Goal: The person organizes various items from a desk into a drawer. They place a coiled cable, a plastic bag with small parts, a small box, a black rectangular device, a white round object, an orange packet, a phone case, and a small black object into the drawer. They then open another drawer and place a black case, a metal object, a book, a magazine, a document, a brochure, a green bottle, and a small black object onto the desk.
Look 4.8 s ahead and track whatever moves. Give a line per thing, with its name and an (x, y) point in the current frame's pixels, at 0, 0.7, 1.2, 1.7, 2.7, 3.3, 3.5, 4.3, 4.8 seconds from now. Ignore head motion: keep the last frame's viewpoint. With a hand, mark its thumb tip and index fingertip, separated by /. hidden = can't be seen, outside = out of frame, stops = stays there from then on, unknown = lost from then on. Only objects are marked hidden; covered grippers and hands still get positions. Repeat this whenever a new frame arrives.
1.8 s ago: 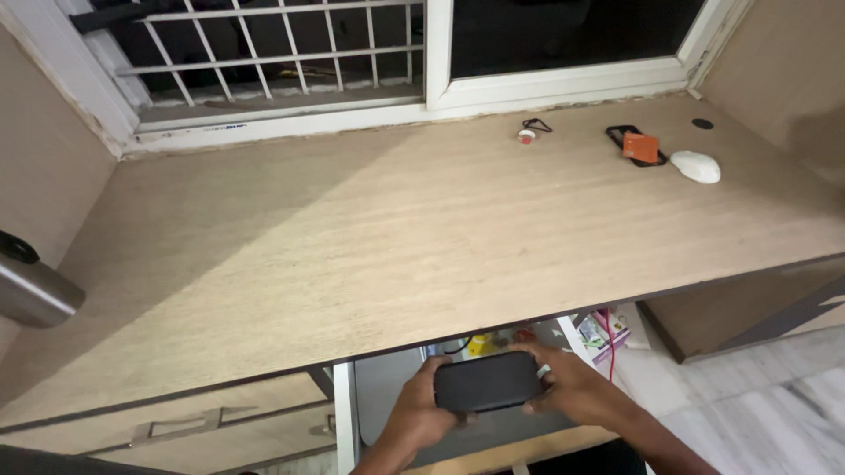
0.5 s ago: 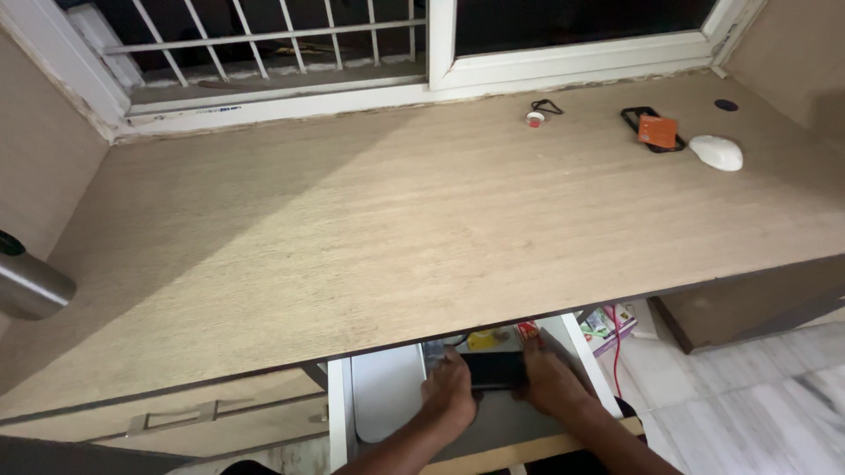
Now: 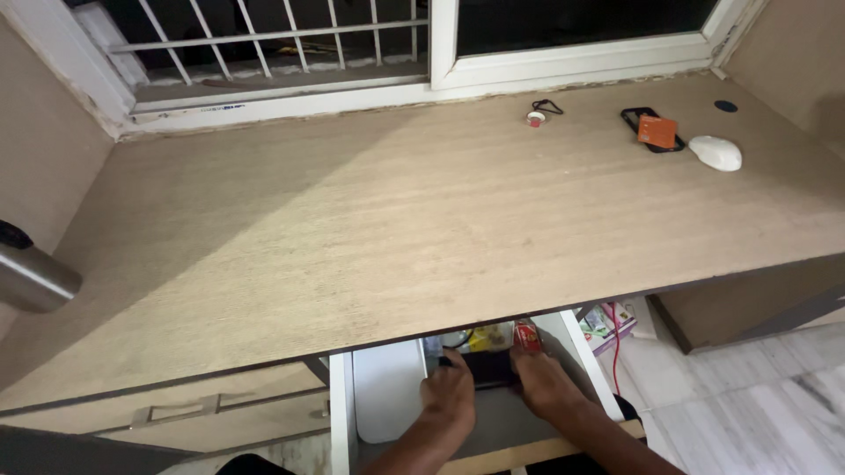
black rectangular case: (486, 369) (486, 383) (499, 428) (503, 444) (504, 448) (504, 426) stops
left hand: (460, 398)/(444, 348) (460, 411)/(448, 355) (464, 416)/(469, 414) (467, 431)/(472, 427) (470, 441)/(478, 434) (532, 366)/(530, 364) (555, 339)/(549, 338) (629, 239)/(628, 237) (625, 208)/(626, 202)
right hand: (517, 376)/(516, 363) (507, 406)/(506, 367) (523, 408)/(514, 393) (523, 425)/(520, 414) (524, 428)/(527, 418) (548, 363)/(550, 360) (568, 336)/(572, 334) (637, 244)/(636, 245) (672, 214)/(671, 210)

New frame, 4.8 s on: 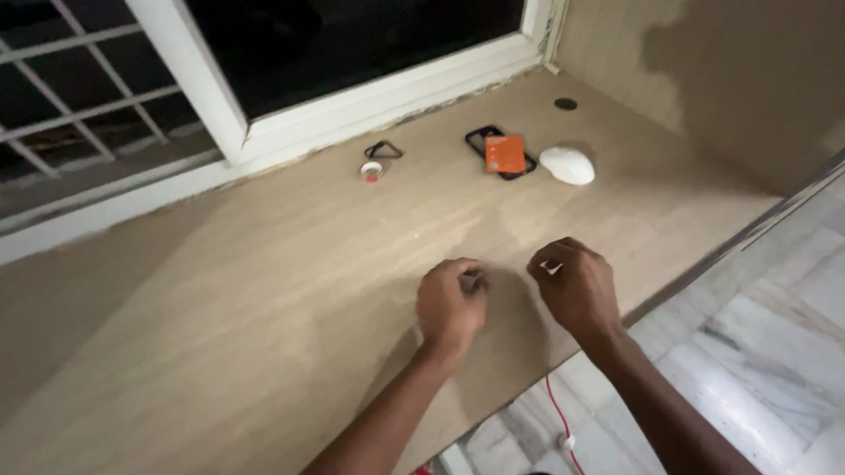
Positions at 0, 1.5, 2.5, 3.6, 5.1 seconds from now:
white computer mouse: (568, 165) (574, 180) outside hidden hidden
left hand: (484, 277)/(484, 268) (547, 198)/(514, 196) outside/(300, 438) outside/(310, 457) (318, 449)/(326, 438)
right hand: (539, 268)/(536, 263) (566, 202)/(587, 163) outside/(336, 449) outside/(323, 467) (310, 425)/(309, 386)

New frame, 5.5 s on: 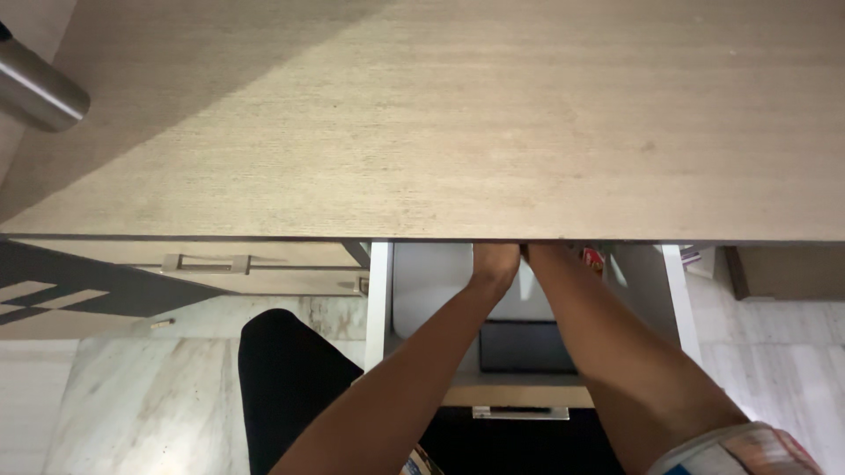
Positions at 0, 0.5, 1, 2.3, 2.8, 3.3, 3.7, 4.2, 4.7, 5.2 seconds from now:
left hand: (511, 219)/(512, 218) (513, 217)/(516, 219) (507, 217)/(509, 220) (522, 274)/(522, 278) (616, 248)/(620, 254) (624, 178)/(629, 183) (627, 141)/(629, 145) (653, 86)/(654, 81) (783, 29)/(783, 25) (820, 32)/(819, 29)
right hand: (491, 200)/(501, 169) (492, 198)/(503, 168) (497, 198)/(511, 169) (510, 228)/(513, 205) (548, 288)/(543, 282) (618, 270)/(610, 264) (688, 198)/(688, 190) (763, 128)/(759, 123) outside outside

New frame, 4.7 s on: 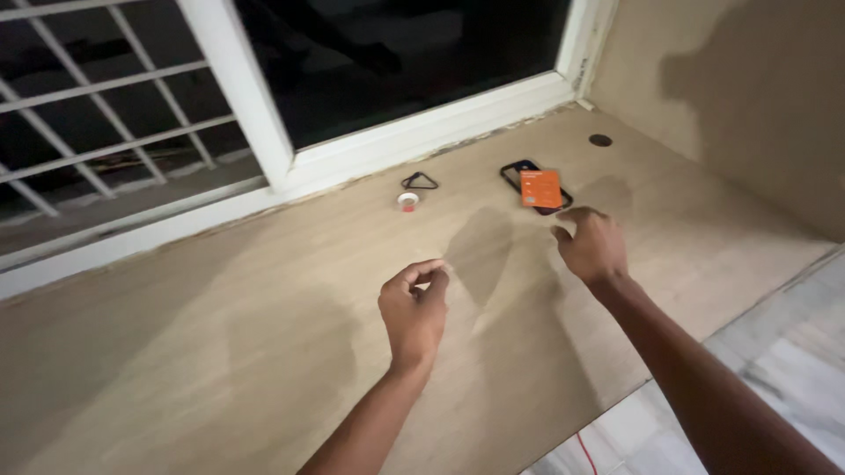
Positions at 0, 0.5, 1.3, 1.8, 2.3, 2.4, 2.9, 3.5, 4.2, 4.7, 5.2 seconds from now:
orange packet: (540, 187) (539, 187) (479, 251) (372, 376) outside outside outside outside outside stops
left hand: (442, 274)/(445, 265) (471, 262)/(474, 255) (434, 279)/(395, 256) (329, 393)/(332, 375) outside outside outside outside outside outside/(456, 450) (520, 304)/(509, 270)
right hand: (556, 230)/(561, 216) (528, 204)/(543, 198) (502, 231)/(493, 228) (390, 367)/(380, 322) outside outside outside outside outside outside/(439, 454) (531, 295)/(515, 272)

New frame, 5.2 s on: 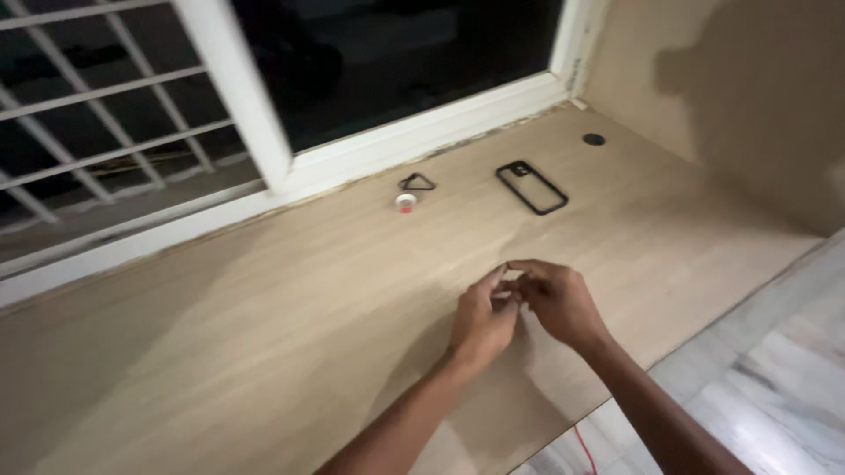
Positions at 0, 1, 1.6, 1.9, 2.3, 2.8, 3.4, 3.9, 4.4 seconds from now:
clear phone case with black rim: (531, 187) (541, 203) (442, 269) (337, 383) outside outside outside outside outside
left hand: (517, 297)/(506, 265) (539, 217)/(516, 218) (422, 284)/(406, 265) (319, 387)/(305, 360) outside outside outside outside outside
right hand: (528, 288)/(511, 266) (561, 239)/(553, 229) (461, 356)/(448, 345) outside outside outside outside outside outside

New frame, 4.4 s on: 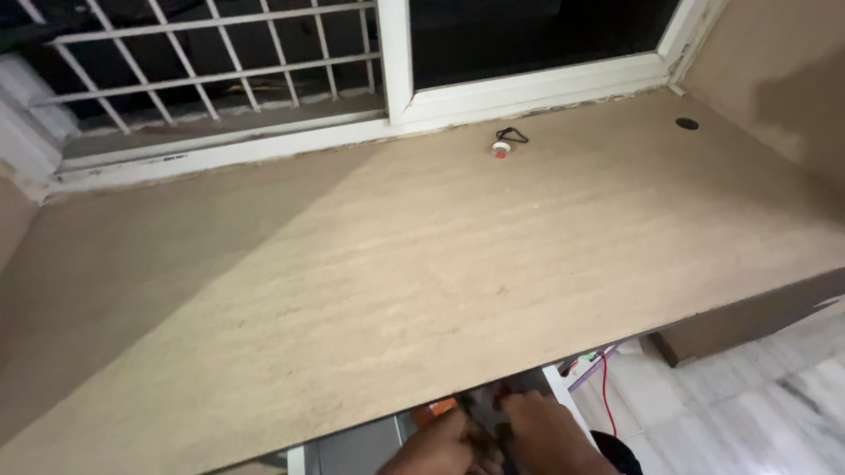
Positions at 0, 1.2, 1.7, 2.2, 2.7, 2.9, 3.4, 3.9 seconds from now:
small white tape roll: (500, 149) (500, 149) (501, 166) (497, 209) (457, 244) (437, 278) (460, 444) (474, 404)
left hand: (468, 434)/(470, 422) (501, 180)/(506, 173) (505, 171)/(504, 173) (485, 211)/(496, 204) (456, 248)/(453, 245) (438, 278)/(438, 283) (450, 424)/(447, 441) (467, 430)/(472, 420)
right hand: (512, 426)/(510, 414) (528, 197)/(517, 176) (518, 189)/(509, 168) (518, 210)/(507, 206) (469, 252)/(467, 242) (451, 277)/(446, 265) (474, 443)/(458, 423) (492, 419)/(488, 393)

